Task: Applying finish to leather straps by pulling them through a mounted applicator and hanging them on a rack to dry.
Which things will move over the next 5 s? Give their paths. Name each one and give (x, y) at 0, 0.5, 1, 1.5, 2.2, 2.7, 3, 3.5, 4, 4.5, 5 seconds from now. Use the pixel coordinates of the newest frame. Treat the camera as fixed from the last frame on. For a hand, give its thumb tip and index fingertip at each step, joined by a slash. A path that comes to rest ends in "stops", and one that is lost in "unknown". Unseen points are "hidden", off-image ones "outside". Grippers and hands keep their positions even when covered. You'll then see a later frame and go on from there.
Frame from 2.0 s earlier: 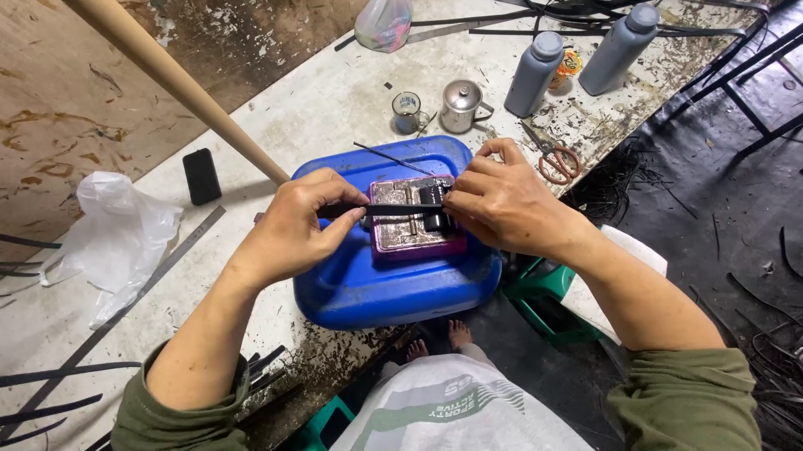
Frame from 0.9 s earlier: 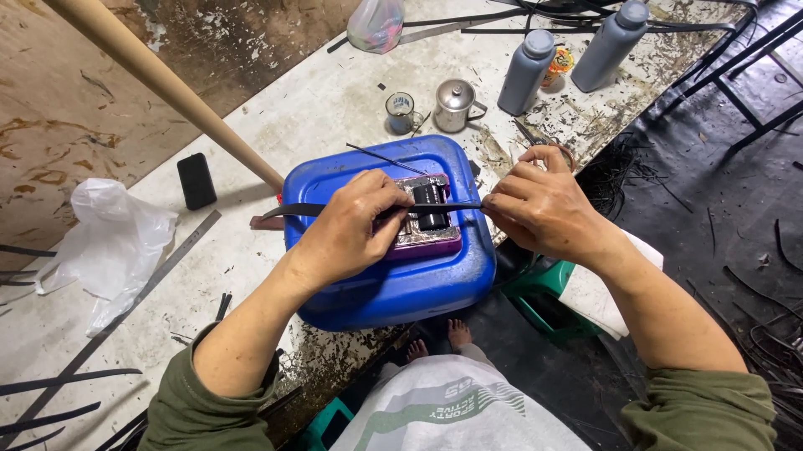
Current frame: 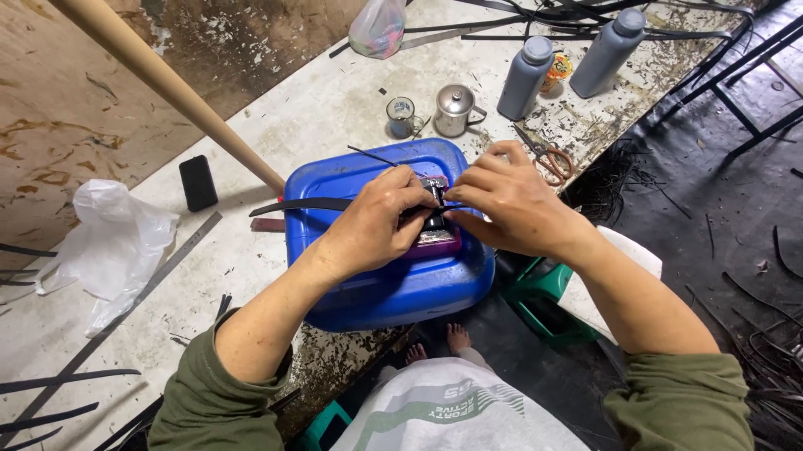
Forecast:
black leather strap: (442, 208) (399, 211) (425, 209) (453, 207) (440, 210) (402, 213) (416, 211) (443, 209) (457, 210) (435, 210) (430, 210)
left hand: (426, 215)/(435, 209) (354, 216)/(363, 206) (389, 215)/(398, 207) (418, 216)/(425, 210) (427, 217)/(437, 211) (365, 215)/(373, 207) (378, 216)/(388, 212) (409, 216)/(417, 212) (425, 215)/(435, 212) (418, 215)/(428, 212) (401, 216)/(407, 212)
right hand: (447, 211)/(452, 203) (437, 204)/(450, 209) (464, 206)/(479, 210) (493, 203)/(503, 205) (445, 212)/(453, 207) (442, 207)/(451, 211) (456, 208)/(465, 211) (481, 206)/(491, 209) (494, 213)/(504, 211) (444, 205)/(451, 211) (458, 209)/(468, 212)

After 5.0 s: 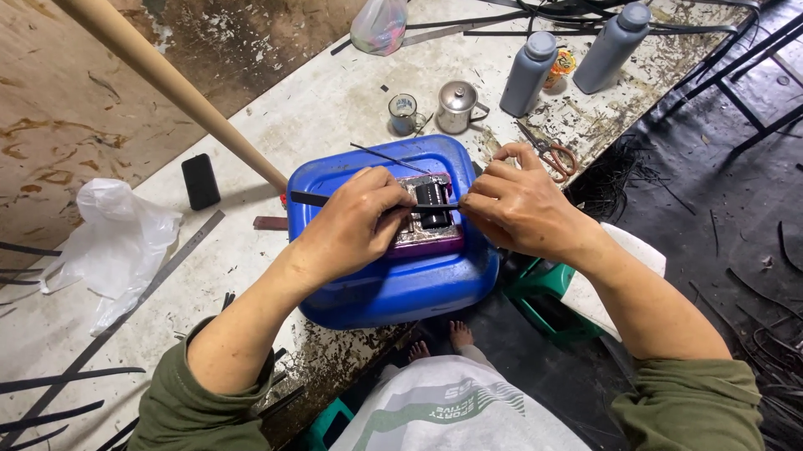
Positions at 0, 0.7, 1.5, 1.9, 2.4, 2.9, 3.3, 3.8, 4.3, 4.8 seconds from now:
black leather strap: (434, 207) (457, 205) (423, 208) (448, 205) (440, 206) (425, 208) (449, 205) (470, 199) (474, 193) (460, 194)
left hand: (405, 214)/(411, 209) (434, 210)/(442, 209) (388, 213)/(394, 209) (415, 212)/(421, 207) (426, 211)/(433, 209) (386, 214)/(395, 211) (410, 211)/(417, 212) (434, 211)/(438, 210) (442, 211)/(444, 208) (445, 208)/(440, 206)
right hand: (462, 206)/(472, 208) (473, 210)/(483, 205) (456, 201)/(470, 205) (478, 203)/(490, 203) (452, 202)/(459, 202) (455, 200)/(467, 204) (477, 200)/(492, 204) (504, 188)/(514, 193) (528, 166)/(528, 181) (502, 166)/(517, 186)

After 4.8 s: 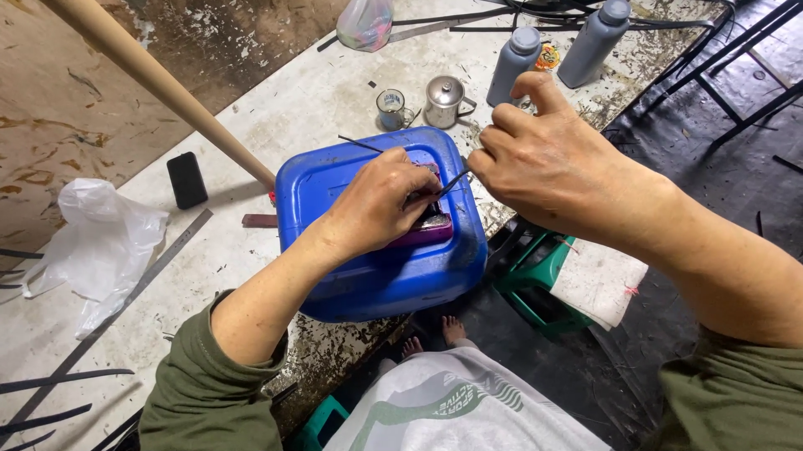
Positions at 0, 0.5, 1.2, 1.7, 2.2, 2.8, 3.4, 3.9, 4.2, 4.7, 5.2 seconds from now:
black leather strap: (453, 182) (443, 185) (502, 179) (530, 242) (569, 335) (529, 380) (499, 413) (476, 412) (465, 412) (482, 409) (461, 418)
left hand: (438, 197)/(433, 195) (430, 199)/(431, 184) (458, 186)/(452, 189) (535, 276)/(525, 267) (547, 331)/(549, 338) (490, 385)/(494, 384) (485, 413)/(487, 415) (423, 439)/(425, 439) (397, 447)/(397, 446) (451, 422)/(452, 423) outside
right hand: (493, 152)/(508, 171) (471, 157)/(493, 180) (552, 162)/(578, 201) (576, 250)/(587, 265) (619, 364)/(604, 354) (566, 386)/(573, 392) (540, 441)/(532, 440) (544, 399)/(539, 401) (542, 390)/(536, 400) (554, 406)/(527, 425) (550, 388)/(532, 396)

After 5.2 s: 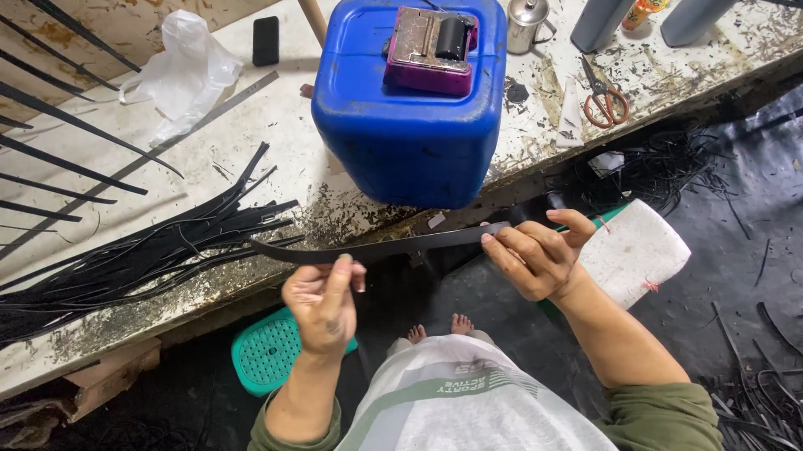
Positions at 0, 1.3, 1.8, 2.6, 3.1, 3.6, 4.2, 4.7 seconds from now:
black leather strap: (414, 243) (418, 239) (410, 237) (413, 243) (407, 239) (393, 243) (398, 246) (404, 242)
left hand: (346, 261)/(346, 260) (392, 260)/(359, 229) (385, 253)/(342, 229) (398, 250)/(336, 212) (359, 255)/(284, 227) (303, 276)/(253, 254) (356, 271)/(301, 239) (360, 270)/(300, 239)
right hand: (497, 233)/(481, 244) (453, 241)/(443, 255) (460, 237)/(441, 250) (449, 243)/(434, 254) (466, 231)/(463, 234) (496, 219)/(483, 225) (457, 234)/(445, 244) (469, 220)/(466, 224)

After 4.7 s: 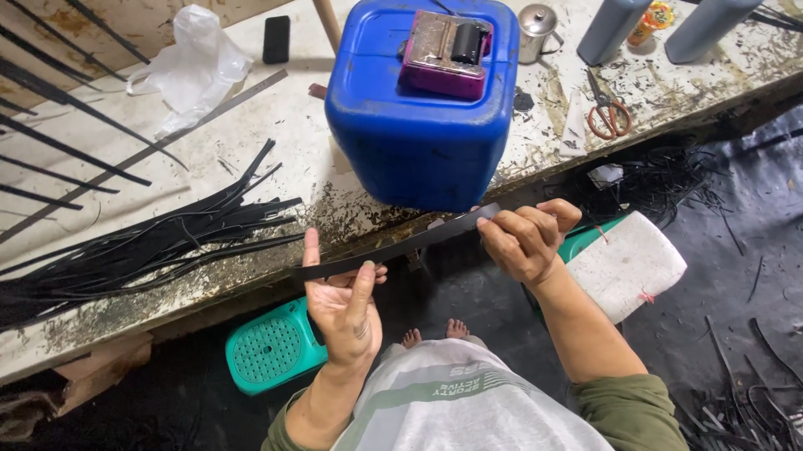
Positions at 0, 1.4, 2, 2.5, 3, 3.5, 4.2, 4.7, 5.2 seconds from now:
black leather strap: (417, 242) (449, 241) (462, 229) (534, 259) (571, 252) (516, 245) (494, 263) (479, 283) (490, 283)
left hand: (371, 268)/(312, 235) (381, 288)/(374, 267) (367, 313)/(332, 341) (522, 268)/(517, 269) (534, 279)/(528, 277) (507, 281)/(491, 286) (487, 309)/(484, 304) (461, 354)/(461, 342) (459, 352)/(458, 343)
right hand: (482, 222)/(479, 226) (479, 228)/(489, 235) (441, 248)/(447, 255) (463, 316)/(466, 298) (486, 318)/(485, 320) (478, 322)/(475, 319) (516, 266)/(487, 267) (507, 238)/(500, 240) (518, 252)/(521, 247)

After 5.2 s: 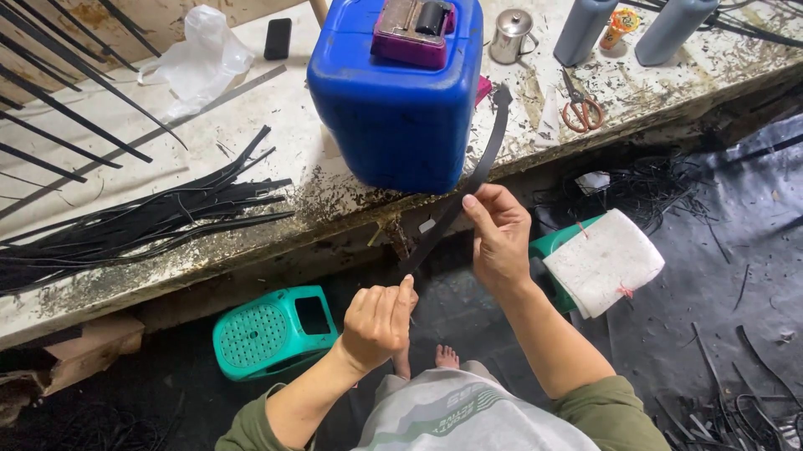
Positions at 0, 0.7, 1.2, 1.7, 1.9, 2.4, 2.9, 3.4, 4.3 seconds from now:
black leather strap: (442, 225) (438, 222) (438, 211) (466, 124) (479, 116) (455, 107) (453, 111) (459, 119) (473, 188)
left hand: (412, 287)/(411, 278) (404, 289)/(406, 284) (408, 291)/(404, 292) (464, 159)/(445, 159) (462, 139)/(456, 152) (437, 137)/(435, 152) (433, 141)/(433, 156) (440, 165)/(433, 173) (448, 226)/(449, 233)
right hand: (467, 199)/(471, 195) (446, 219)/(459, 198) (436, 226)/(454, 202) (418, 243)/(424, 241) (420, 240)/(424, 249) (419, 236)/(418, 244) (420, 234)/(416, 239) (425, 235)/(423, 242) (477, 186)/(486, 192)

